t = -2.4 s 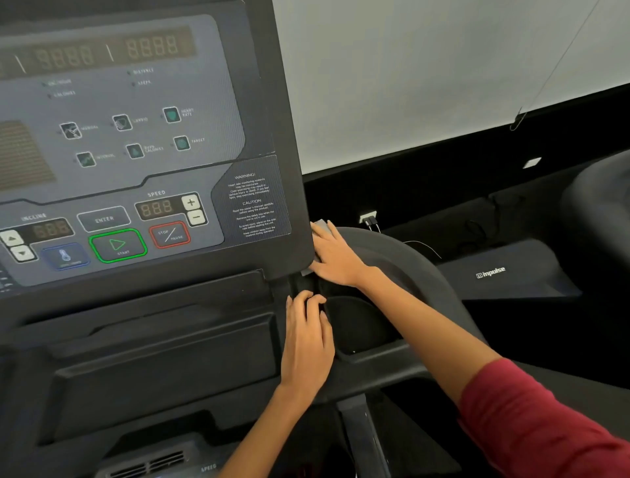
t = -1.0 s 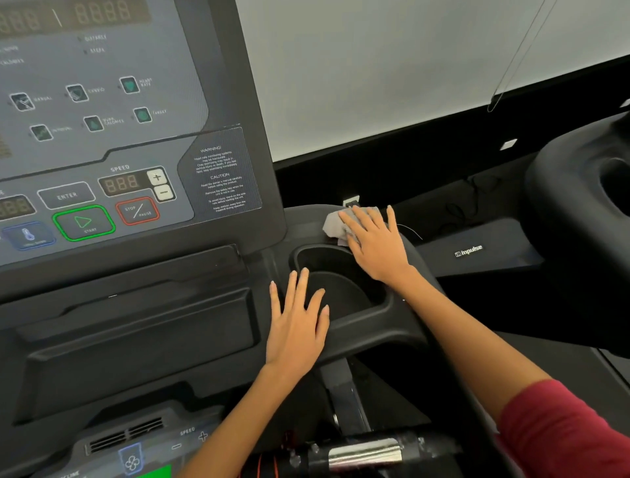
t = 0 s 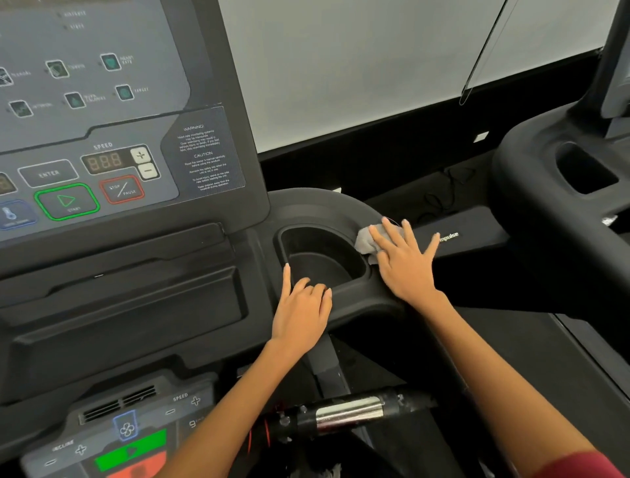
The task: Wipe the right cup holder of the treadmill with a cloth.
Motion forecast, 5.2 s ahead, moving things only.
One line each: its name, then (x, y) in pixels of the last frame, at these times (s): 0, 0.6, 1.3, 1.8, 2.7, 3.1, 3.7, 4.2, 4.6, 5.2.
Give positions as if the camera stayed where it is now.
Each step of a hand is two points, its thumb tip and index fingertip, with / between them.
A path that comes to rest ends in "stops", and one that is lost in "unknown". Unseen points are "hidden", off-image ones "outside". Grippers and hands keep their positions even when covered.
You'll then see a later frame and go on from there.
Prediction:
gray cleaning cloth: (372, 239) (372, 247) (365, 248) (351, 275) (368, 282) (398, 267) (429, 301) (419, 304) (428, 312) (436, 339)
left hand: (327, 290)/(320, 301) (331, 291)/(326, 296) (331, 292)/(327, 290) (343, 294)/(347, 256) (378, 304)/(378, 279) (427, 284)/(421, 272) (436, 331)/(454, 313) (445, 329)/(440, 305) (434, 322)/(441, 303) (452, 368)/(463, 341)
right hand: (381, 250)/(371, 230) (370, 264)/(361, 247) (365, 262)/(369, 242) (341, 278)/(333, 269) (451, 315)/(454, 303) (454, 313)/(455, 301) (496, 322)/(489, 306) (469, 325)/(465, 308) (468, 344)/(468, 338) (494, 361)/(480, 353)

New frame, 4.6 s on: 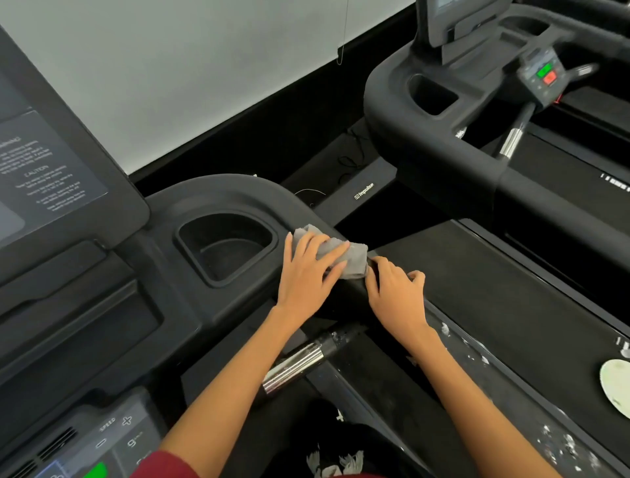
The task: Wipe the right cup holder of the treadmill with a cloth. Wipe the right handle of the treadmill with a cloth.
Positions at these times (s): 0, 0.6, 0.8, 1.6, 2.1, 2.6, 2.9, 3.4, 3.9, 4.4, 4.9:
gray cleaning cloth: (333, 253) (345, 273) (346, 261) (358, 278) (346, 266) (367, 295) (394, 307) (358, 315) (340, 338) (309, 361) (300, 362)
left hand: (339, 260)/(341, 241) (362, 291)/(366, 266) (348, 272)/(356, 249) (365, 294)/(379, 272) (373, 274)/(370, 219) (341, 310)/(325, 260) (244, 344)/(244, 326) (228, 362)/(226, 340) (217, 374)/(216, 348) (227, 389)/(231, 404) (238, 393)/(235, 392)
right hand: (371, 267)/(373, 263) (394, 273)/(385, 271) (389, 271)/(384, 258) (397, 265)/(389, 250) (380, 257)/(372, 237) (352, 288)/(359, 251) (380, 301)/(365, 276) (335, 318)/(319, 297) (314, 327)/(314, 336) (263, 361)/(264, 372) (277, 391)/(259, 370)

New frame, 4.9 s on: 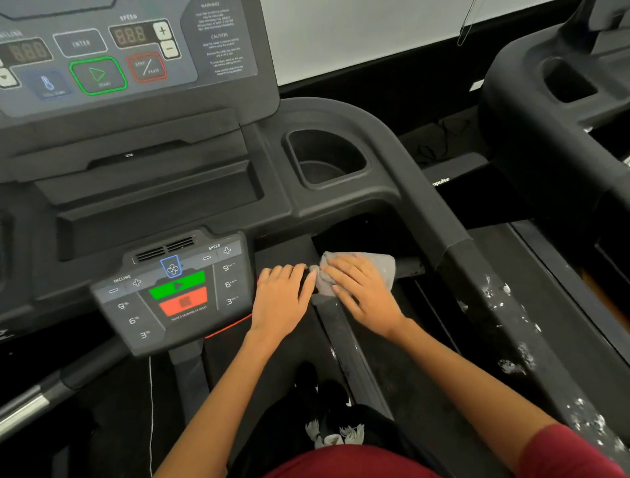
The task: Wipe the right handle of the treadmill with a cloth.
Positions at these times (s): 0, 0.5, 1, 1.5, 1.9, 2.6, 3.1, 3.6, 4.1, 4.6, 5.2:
gray cleaning cloth: (362, 270) (383, 269) (353, 277) (381, 268) (372, 259) (382, 267) (350, 270) (345, 272) (309, 284) (306, 281) (291, 281)
left hand: (307, 271)/(300, 274) (301, 268)/(298, 271) (303, 269)/(299, 272) (301, 270)/(298, 272) (300, 272)/(296, 274) (302, 269)/(296, 277) (302, 270)/(298, 271) (291, 253)/(294, 238) (344, 254)/(333, 224) (346, 283)/(336, 260) (315, 265)/(302, 275)
right hand: (336, 285)/(326, 264) (371, 291)/(366, 256) (340, 299)/(322, 272) (376, 281)/(370, 255) (370, 254)/(373, 266) (380, 273)/(361, 258) (342, 283)/(326, 264) (337, 280)/(330, 258) (348, 265)/(344, 244) (360, 239)/(359, 239) (362, 242)/(361, 240)

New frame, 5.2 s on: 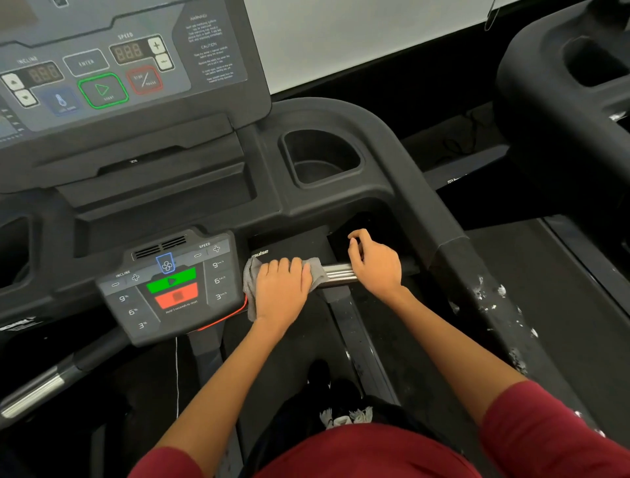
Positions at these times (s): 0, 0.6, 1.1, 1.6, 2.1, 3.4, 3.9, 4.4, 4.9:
gray cleaning cloth: (281, 279) (297, 277) (290, 280) (283, 279) (282, 269) (362, 270) (327, 276) (374, 272) (366, 269)
left hand: (304, 263)/(293, 273) (318, 287)/(339, 259) (330, 289)/(324, 257) (299, 286)/(306, 258) (302, 258)/(291, 269) (340, 255)/(342, 233) (288, 246)/(294, 233) (304, 259)/(300, 250) (297, 259)/(296, 253)
right hand: (354, 240)/(354, 239) (356, 240)/(355, 239) (357, 240)/(356, 240) (358, 239)/(357, 239) (356, 238)/(355, 239) (349, 264)/(353, 250) (289, 273)/(301, 264) (362, 282)/(358, 253) (360, 262)/(369, 253)

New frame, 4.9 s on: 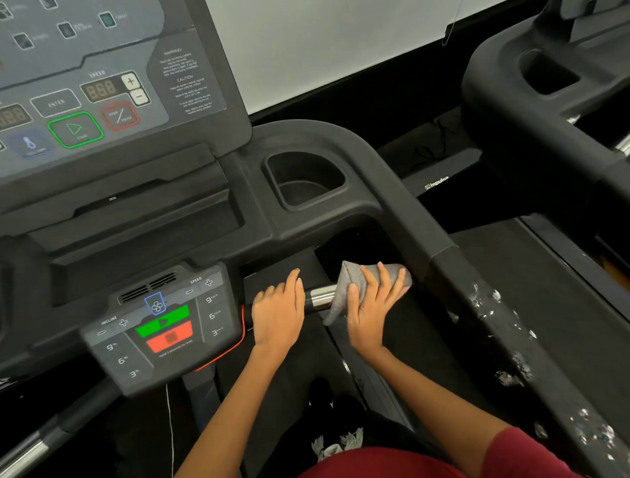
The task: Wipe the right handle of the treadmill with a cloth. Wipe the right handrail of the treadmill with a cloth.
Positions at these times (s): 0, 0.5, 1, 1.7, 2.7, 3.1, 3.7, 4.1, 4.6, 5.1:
gray cleaning cloth: (362, 286) (337, 291) (369, 287) (341, 291) (504, 328) (490, 310) (443, 253) (447, 263) (485, 317) (472, 303)
left hand: (293, 283)/(290, 277) (292, 287)/(288, 275) (293, 283)/(292, 283) (311, 280)/(309, 290) (449, 257)/(458, 247) (424, 233)/(429, 213) (415, 226)/(426, 210) stops
right hand: (356, 280)/(363, 269) (317, 308)/(312, 284) (355, 274)/(359, 273) (325, 275)/(324, 282) (490, 313)/(512, 305) (480, 278)/(490, 293) (430, 223)/(440, 234) (425, 292)/(422, 247) (470, 345)/(458, 300) (450, 281)/(483, 265)

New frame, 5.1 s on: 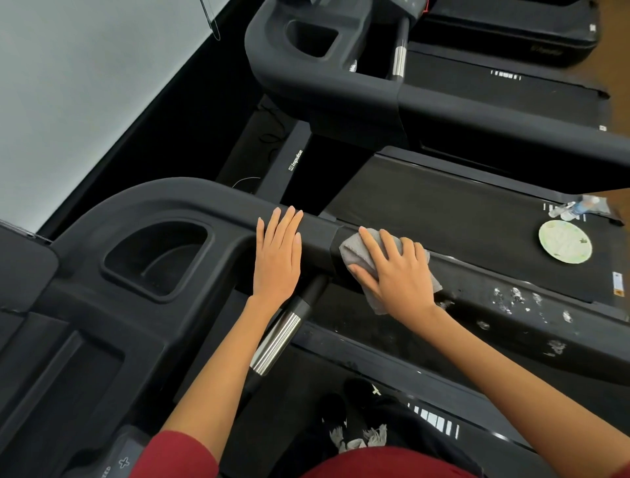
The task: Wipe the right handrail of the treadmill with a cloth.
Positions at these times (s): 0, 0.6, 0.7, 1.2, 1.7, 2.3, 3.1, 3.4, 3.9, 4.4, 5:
gray cleaning cloth: (382, 266) (324, 233) (321, 233) (345, 244) (288, 219) (376, 258) (373, 251) (414, 277) (427, 273) (417, 268) (515, 313)
left hand: (296, 235)/(296, 212) (284, 213)/(285, 206) (280, 214)/(283, 204) (259, 207)/(264, 194) (246, 213)/(253, 191) (293, 215)/(295, 201) (328, 229)/(330, 215) (348, 238)/(348, 223) (363, 243)/(368, 227) (373, 244)/(376, 231) (398, 240)/(394, 245)
right hand: (355, 261)/(369, 229) (295, 215)/(309, 212) (295, 225)/(303, 210) (323, 243)/(324, 216) (266, 239)/(262, 202) (377, 287)/(353, 255) (363, 272)/(361, 238) (430, 309)/(391, 276) (404, 288)/(403, 252) (392, 284)/(392, 250) (511, 336)/(492, 308)

